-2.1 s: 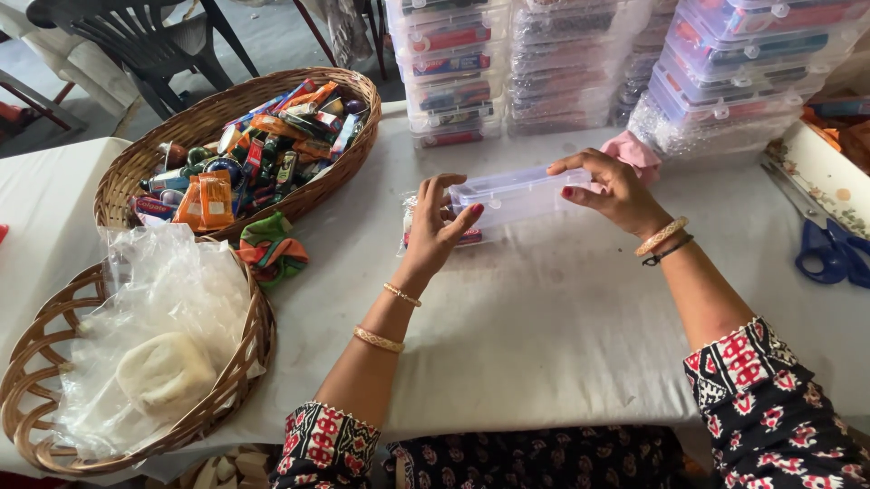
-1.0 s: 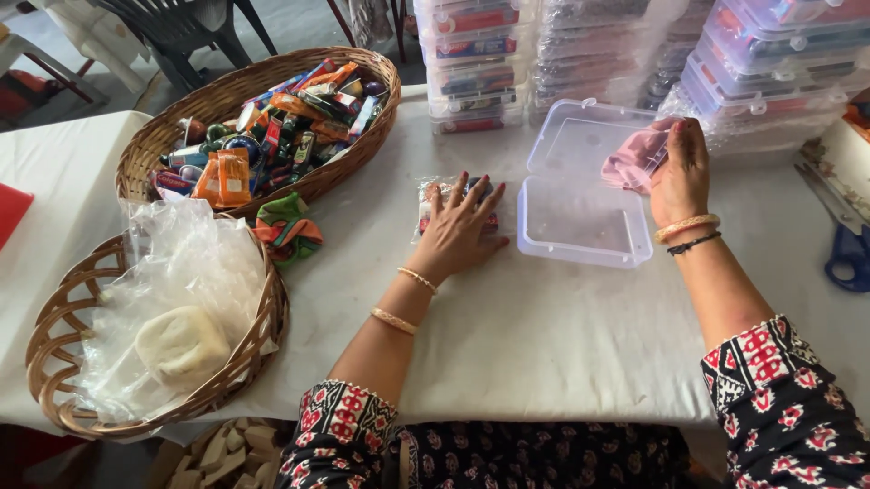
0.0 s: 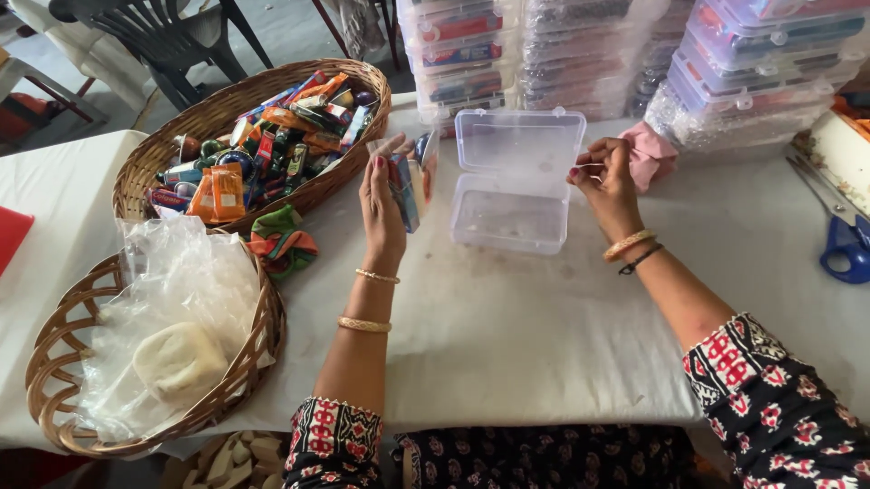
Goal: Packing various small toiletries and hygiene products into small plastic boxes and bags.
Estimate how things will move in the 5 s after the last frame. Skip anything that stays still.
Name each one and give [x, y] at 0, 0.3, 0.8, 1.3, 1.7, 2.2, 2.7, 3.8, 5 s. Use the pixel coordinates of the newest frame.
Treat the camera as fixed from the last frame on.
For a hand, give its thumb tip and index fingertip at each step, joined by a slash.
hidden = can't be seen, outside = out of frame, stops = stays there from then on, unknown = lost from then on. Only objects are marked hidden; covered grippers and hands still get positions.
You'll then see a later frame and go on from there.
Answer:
small clear bag of toiletries: [412, 177] [433, 190] [453, 188] [501, 219] [503, 222] [497, 217] stops
left hand: [380, 160]/[401, 140] [398, 169]/[423, 146] [422, 170]/[445, 149] [536, 237]/[534, 201] [504, 245]/[498, 229] [524, 250]/[510, 215] [517, 247]/[501, 210] [504, 250]/[493, 235] [511, 247]/[506, 222]
right hand: [571, 172]/[586, 148] [545, 194]/[550, 166] [545, 208]/[550, 157] [543, 209]/[547, 160] [548, 186]/[541, 170] [539, 205]/[541, 182] [529, 222]/[534, 217] [525, 219]/[535, 216] [537, 213]/[550, 207]

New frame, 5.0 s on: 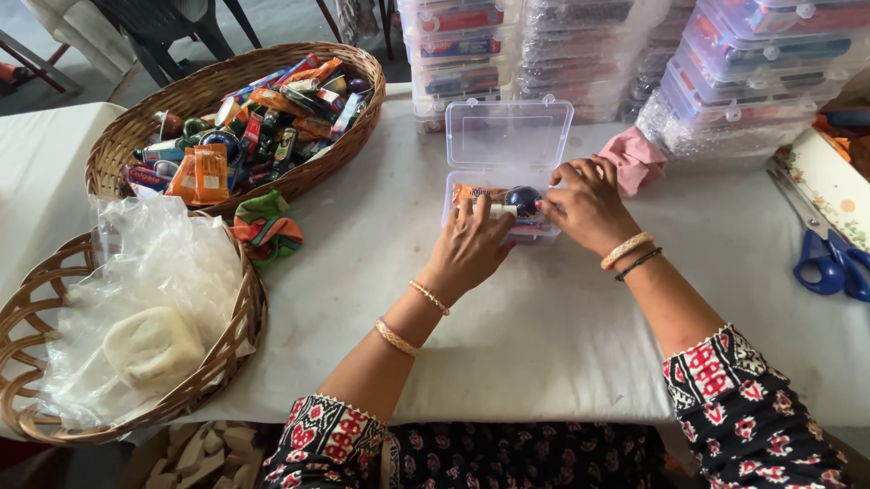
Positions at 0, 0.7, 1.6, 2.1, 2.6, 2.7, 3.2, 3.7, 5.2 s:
clear plastic box with hinged lid: [506, 177] [499, 178] [497, 174] [500, 176] [504, 201] [505, 201] [502, 204] [504, 200] [496, 193]
pink cloth: [632, 159] [632, 159] [632, 159] [632, 159] [632, 159] [632, 159] [632, 159] [610, 159] [551, 162]
left hand: [512, 245]/[508, 219] [484, 208]/[475, 201] [495, 248]/[497, 206] [462, 178]/[441, 148] [432, 172]/[459, 170] [443, 180]/[462, 184] [464, 207]/[442, 179] [466, 205]/[445, 166] [458, 203]/[444, 164]
right hand: [538, 212]/[550, 207] [535, 204]/[545, 216] [516, 220]/[524, 200] [518, 234]/[528, 213] [559, 202]/[560, 190] [567, 194]/[565, 196] [548, 211]/[556, 196] [590, 177]/[589, 163] [555, 191]/[550, 179]

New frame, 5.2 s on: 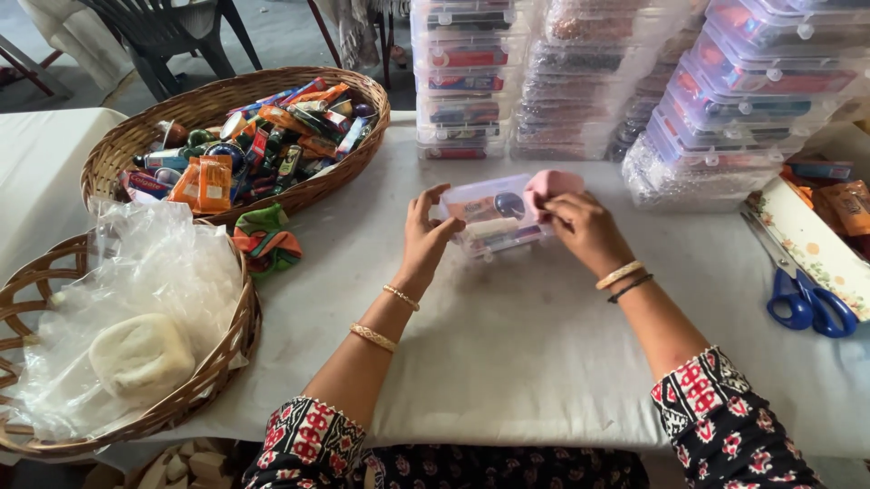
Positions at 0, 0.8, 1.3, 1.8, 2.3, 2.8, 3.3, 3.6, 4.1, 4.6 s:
clear plastic box with hinged lid: [498, 216] [517, 200] [494, 197] [478, 203] [480, 201] [530, 167] outside outside outside outside
small clear bag of toiletries: [495, 219] [514, 204] [492, 202] [476, 208] [478, 205] [536, 171] outside outside outside outside
pink cloth: [552, 190] [548, 238] [562, 216] [607, 185] [566, 197] [583, 209] [553, 204] stops
left hand: [460, 224]/[449, 186] [460, 224]/[454, 178] [439, 207]/[433, 180] [439, 202]/[422, 191] [449, 211]/[428, 183] [469, 191]/[462, 149] outside outside outside outside
right hand: [553, 218]/[549, 206] [604, 188]/[529, 182] [563, 200]/[547, 192] [600, 189]/[616, 173] [562, 220]/[561, 202] [554, 223]/[557, 205] [549, 228]/[545, 211] [550, 231]/[547, 213] stops

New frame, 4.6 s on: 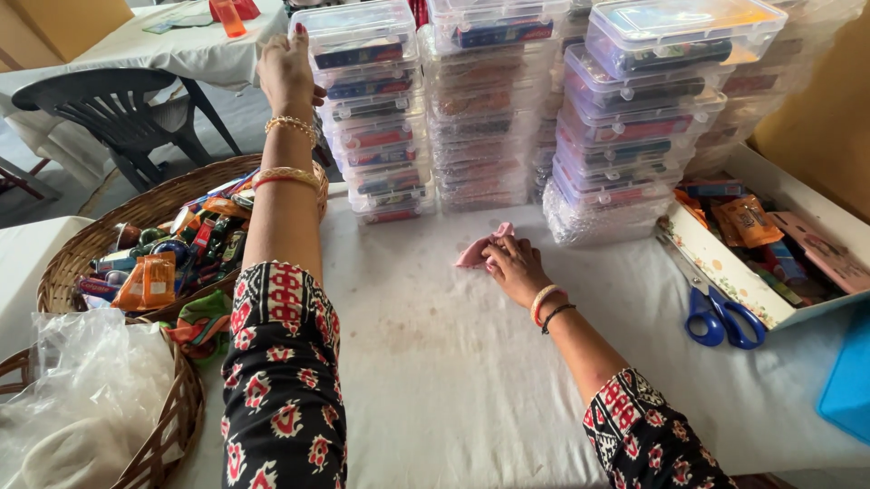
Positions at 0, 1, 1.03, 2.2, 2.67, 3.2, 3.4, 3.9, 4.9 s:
pink cloth: [481, 249] [478, 262] [479, 261] [483, 265] [483, 267] [482, 269] [481, 269] [478, 259] [479, 304]
orange sachet: hidden hidden hidden hidden hidden hidden hidden [327, 266] [425, 297]
left hand: [298, 24]/[298, 46] [263, 189]/[257, 190] [266, 197]/[260, 196] [258, 219]/[259, 231] [235, 233]/[210, 219] [222, 226]/[225, 224] [220, 217]/[225, 216] [344, 231]/[345, 220] [442, 278]/[437, 258]
right hand: [489, 270]/[485, 255] [482, 276]/[486, 258] [482, 275]/[485, 255] [479, 274]/[495, 271] [481, 275]/[496, 273] [481, 275]/[495, 274] [480, 277]/[495, 275] [482, 262]/[486, 253] [468, 292]/[466, 277]

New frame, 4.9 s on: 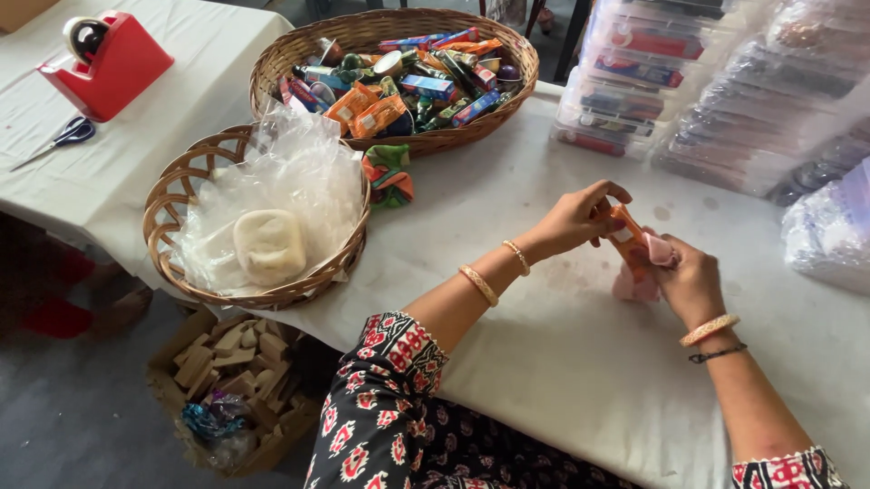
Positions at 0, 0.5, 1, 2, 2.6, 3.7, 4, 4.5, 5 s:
pink cloth: [643, 269] [616, 255] [609, 255] [603, 248] [627, 229] [715, 214] [689, 226] stops
orange sachet: [627, 235] [593, 225] [559, 215] [574, 206] stops
small red toothpaste carton: hidden hidden hidden hidden [642, 224] [581, 184] stops
left hand: [624, 224]/[626, 201] [611, 230]/[623, 214] [545, 189]/[545, 179] [439, 82]/[436, 67] [630, 241]/[637, 222] [543, 181]/[550, 167] [504, 141]/[504, 123] [401, 106]/[392, 95] [417, 107]/[383, 88]
right hand: [638, 251]/[643, 234] [624, 272]/[621, 224] [636, 265]/[619, 250] [616, 269]/[615, 246] [636, 240]/[637, 206] [697, 238]/[725, 200] [654, 254]/[665, 234] stops

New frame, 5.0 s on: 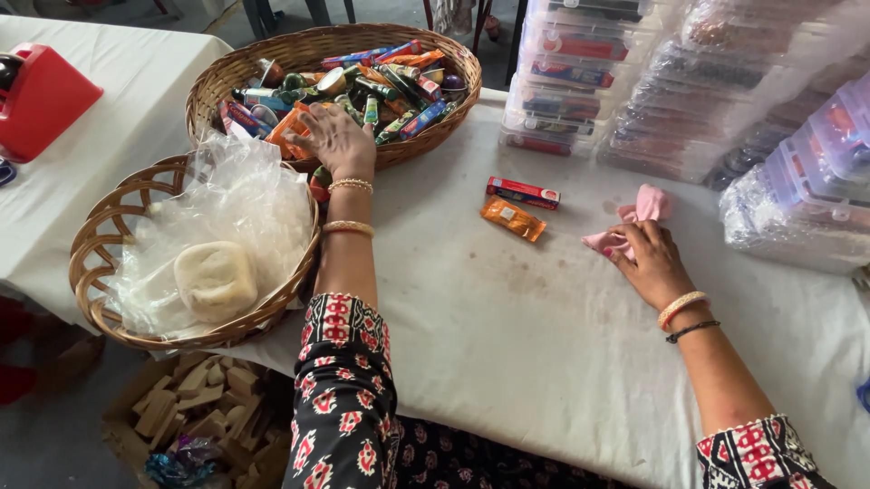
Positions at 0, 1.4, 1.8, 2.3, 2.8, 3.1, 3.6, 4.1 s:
pink cloth: [631, 221] [585, 262] [599, 255] [668, 221] [643, 229] stops
left hand: [368, 128]/[332, 111] [588, 247]/[593, 233] [566, 237]/[570, 221] [551, 224]/[556, 213] [464, 126]/[460, 111] [434, 101]/[420, 77] [417, 103]/[400, 84] [391, 87]/[379, 91]
right hand: [607, 253]/[614, 232] [584, 253]/[576, 267] [610, 243]/[604, 257] [663, 230]/[679, 216] [644, 263]/[651, 233] stops

